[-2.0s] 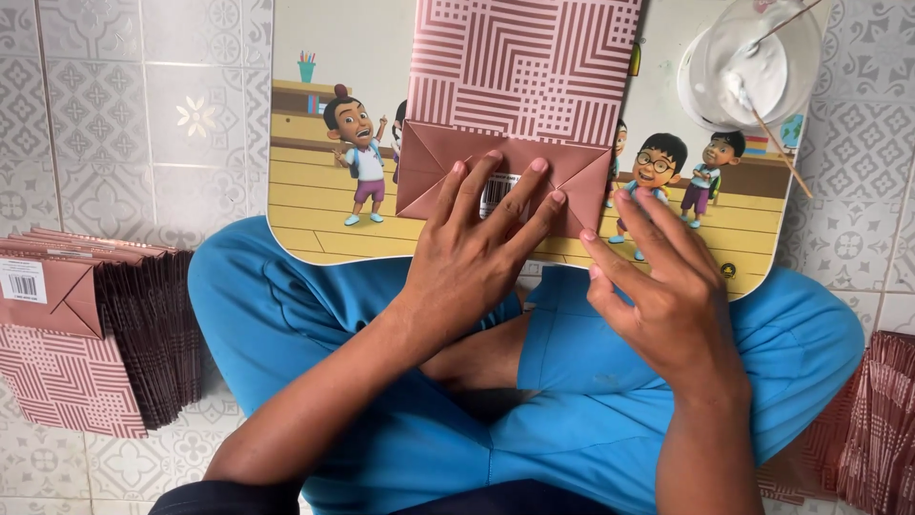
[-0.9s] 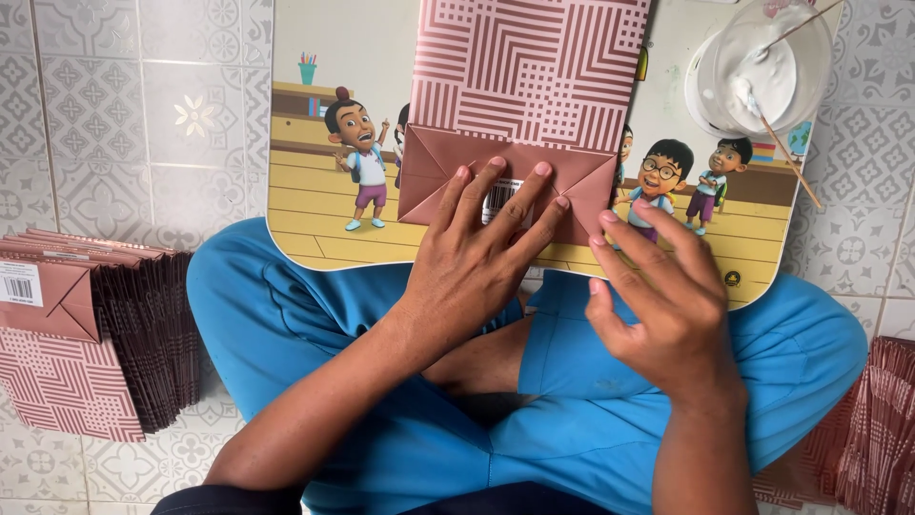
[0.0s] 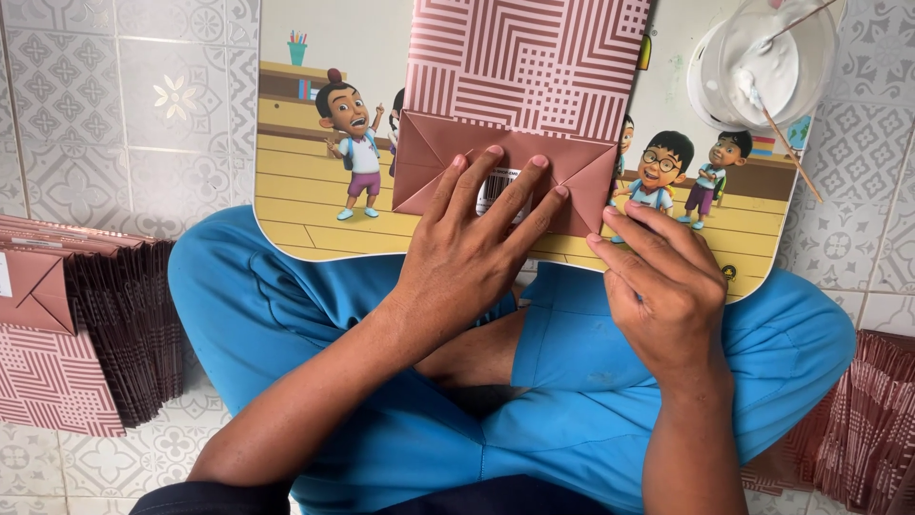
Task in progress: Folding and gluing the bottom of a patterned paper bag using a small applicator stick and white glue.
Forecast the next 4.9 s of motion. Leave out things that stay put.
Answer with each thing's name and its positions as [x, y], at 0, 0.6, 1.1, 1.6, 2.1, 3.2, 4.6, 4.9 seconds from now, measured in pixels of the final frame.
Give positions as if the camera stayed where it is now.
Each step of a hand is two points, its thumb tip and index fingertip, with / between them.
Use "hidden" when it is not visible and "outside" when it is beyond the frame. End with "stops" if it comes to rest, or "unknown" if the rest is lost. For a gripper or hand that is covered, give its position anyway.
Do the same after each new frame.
left hand: [521, 226]/[557, 185] [519, 233]/[555, 185] [523, 230]/[555, 188] [523, 232]/[522, 184] [444, 223]/[464, 175] [431, 187]/[352, 116] [431, 198]/[344, 89] [431, 196]/[346, 87]
right hand: [615, 254]/[594, 236] [620, 260]/[593, 234] [583, 255]/[559, 220] [557, 218]/[544, 178] [541, 208]/[533, 189] [472, 229]/[458, 169] [476, 232]/[448, 176] [471, 240]/[430, 185]

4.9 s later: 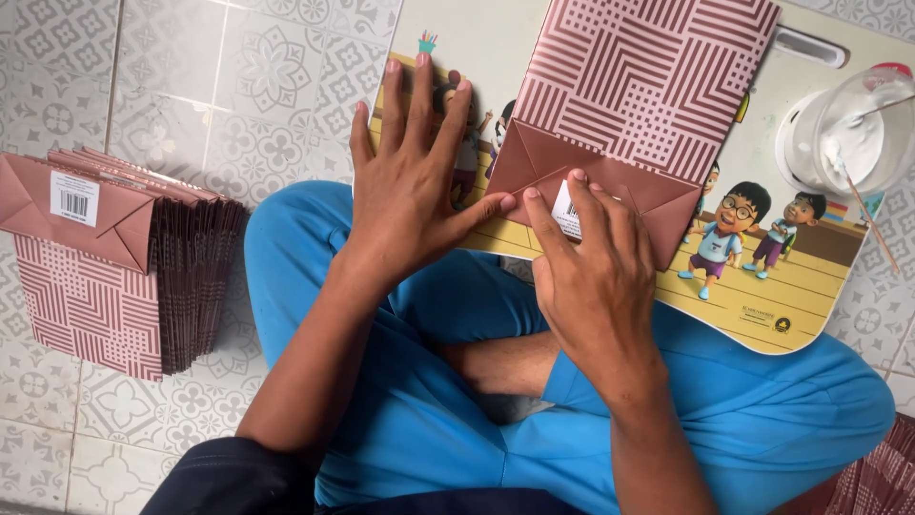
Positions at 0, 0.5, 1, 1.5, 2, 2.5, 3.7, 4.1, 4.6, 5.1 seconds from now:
left hand: [518, 201]/[464, 84] [518, 206]/[461, 84] [518, 200]/[459, 84] [521, 187]/[465, 74] [540, 176]/[466, 67] [562, 178]/[500, 64] [582, 162]/[502, 62] [578, 164]/[503, 62] stops
right hand: [550, 249]/[530, 190] [552, 245]/[530, 196] [553, 242]/[533, 194] [571, 247]/[555, 189] [569, 248]/[553, 191] [567, 223]/[553, 187] [612, 240]/[573, 189] [621, 243]/[583, 181] [618, 228]/[586, 182] [628, 231]/[600, 187]

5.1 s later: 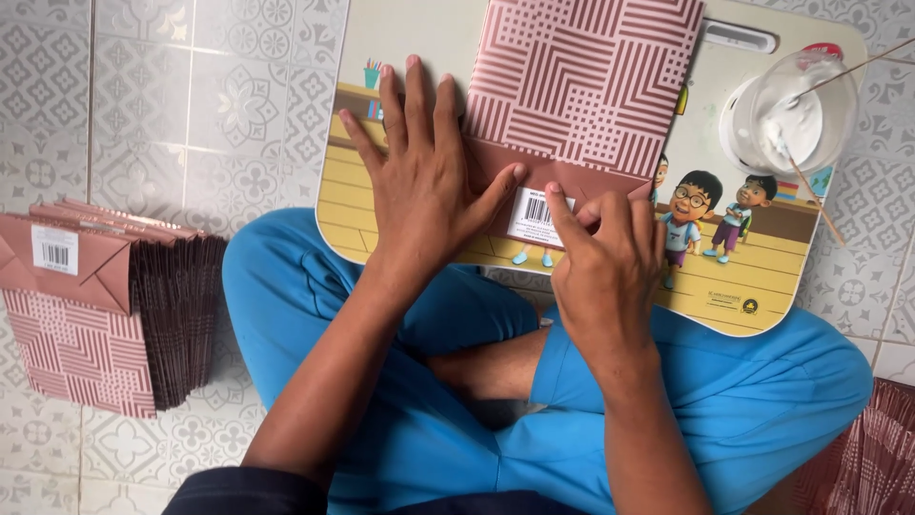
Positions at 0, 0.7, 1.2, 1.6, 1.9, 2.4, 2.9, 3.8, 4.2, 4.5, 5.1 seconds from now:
left hand: [524, 164]/[445, 80] [530, 213]/[557, 179] [533, 224]/[559, 183] [534, 230]/[572, 185] [536, 223]/[575, 180] [548, 240]/[584, 202] [553, 248]/[589, 199] [545, 248]/[580, 202] [545, 246]/[577, 199] [545, 247]/[579, 199] [530, 247]/[550, 211]
right hand: [582, 225]/[549, 186] [588, 221]/[563, 191] [605, 240]/[571, 194] [614, 252]/[580, 212] [615, 252]/[581, 212] [625, 262]/[587, 224] [629, 272]/[596, 237] [653, 297]/[616, 257] [648, 293]/[615, 260] [640, 291]/[619, 267] [658, 272]/[642, 245]

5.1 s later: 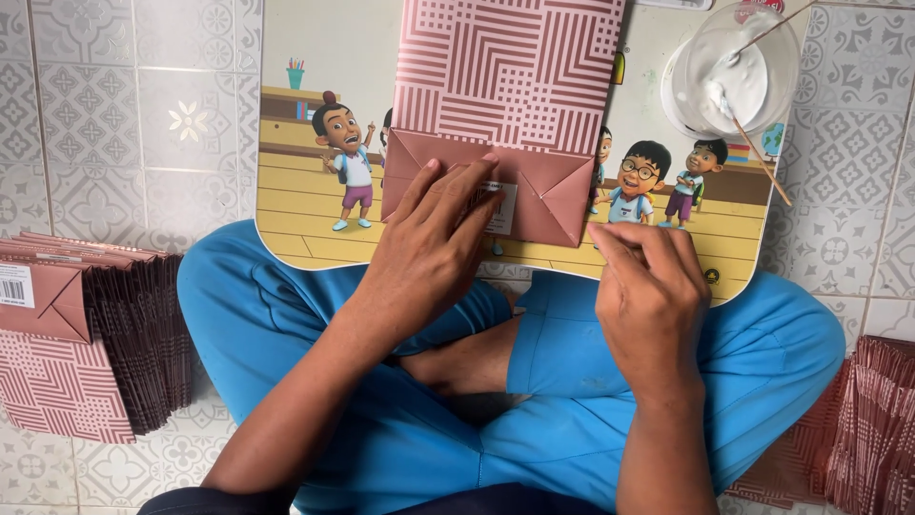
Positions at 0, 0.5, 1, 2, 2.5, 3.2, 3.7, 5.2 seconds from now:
pink patterned paper bag: [500, 97] [486, 111] [482, 117] [483, 121] [484, 121] [467, 130] [431, 157] [450, 235]
left hand: [480, 233]/[495, 193] [427, 237]/[439, 214] [427, 238]/[431, 214] [424, 240]/[428, 216] [422, 246]/[426, 217] [391, 230]/[390, 190] [304, 180]/[272, 184] [337, 199]/[330, 144]
right hand: [613, 246]/[591, 220] [569, 261]/[541, 218] [568, 288]/[513, 267] [540, 287]/[505, 249] [546, 308]/[491, 272] [555, 258]/[525, 207] [516, 253]/[487, 207] [492, 315]/[472, 266]

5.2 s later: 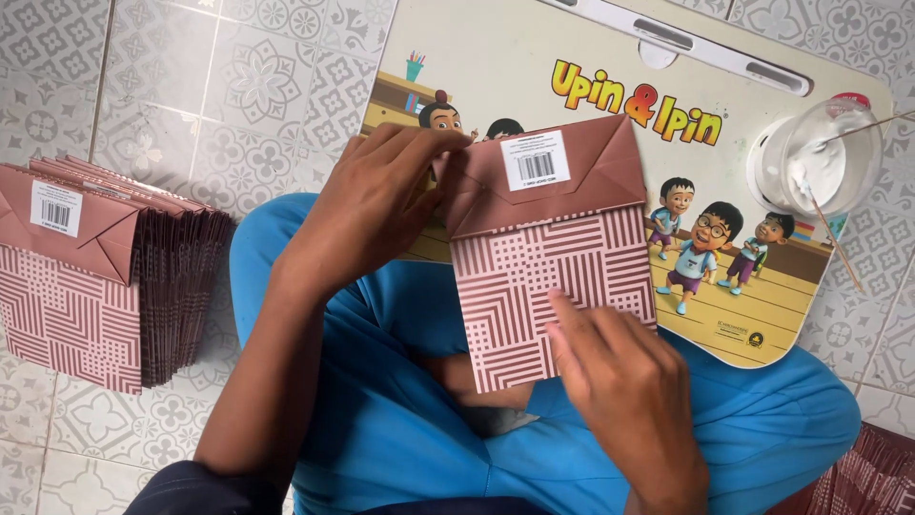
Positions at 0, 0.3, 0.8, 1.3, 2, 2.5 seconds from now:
pink patterned paper bag: [549, 252] [578, 261] [581, 254] [571, 257] stops
left hand: [443, 194]/[462, 141] [488, 174]/[521, 125] [519, 192]/[527, 152] [513, 199]/[519, 169] [501, 212]/[532, 166] [509, 204]/[542, 170]
right hand: [562, 336]/[557, 286] [628, 235]/[610, 197] [594, 207]/[584, 166] [578, 228]/[561, 176] [574, 226]/[556, 168] [573, 224]/[555, 166]

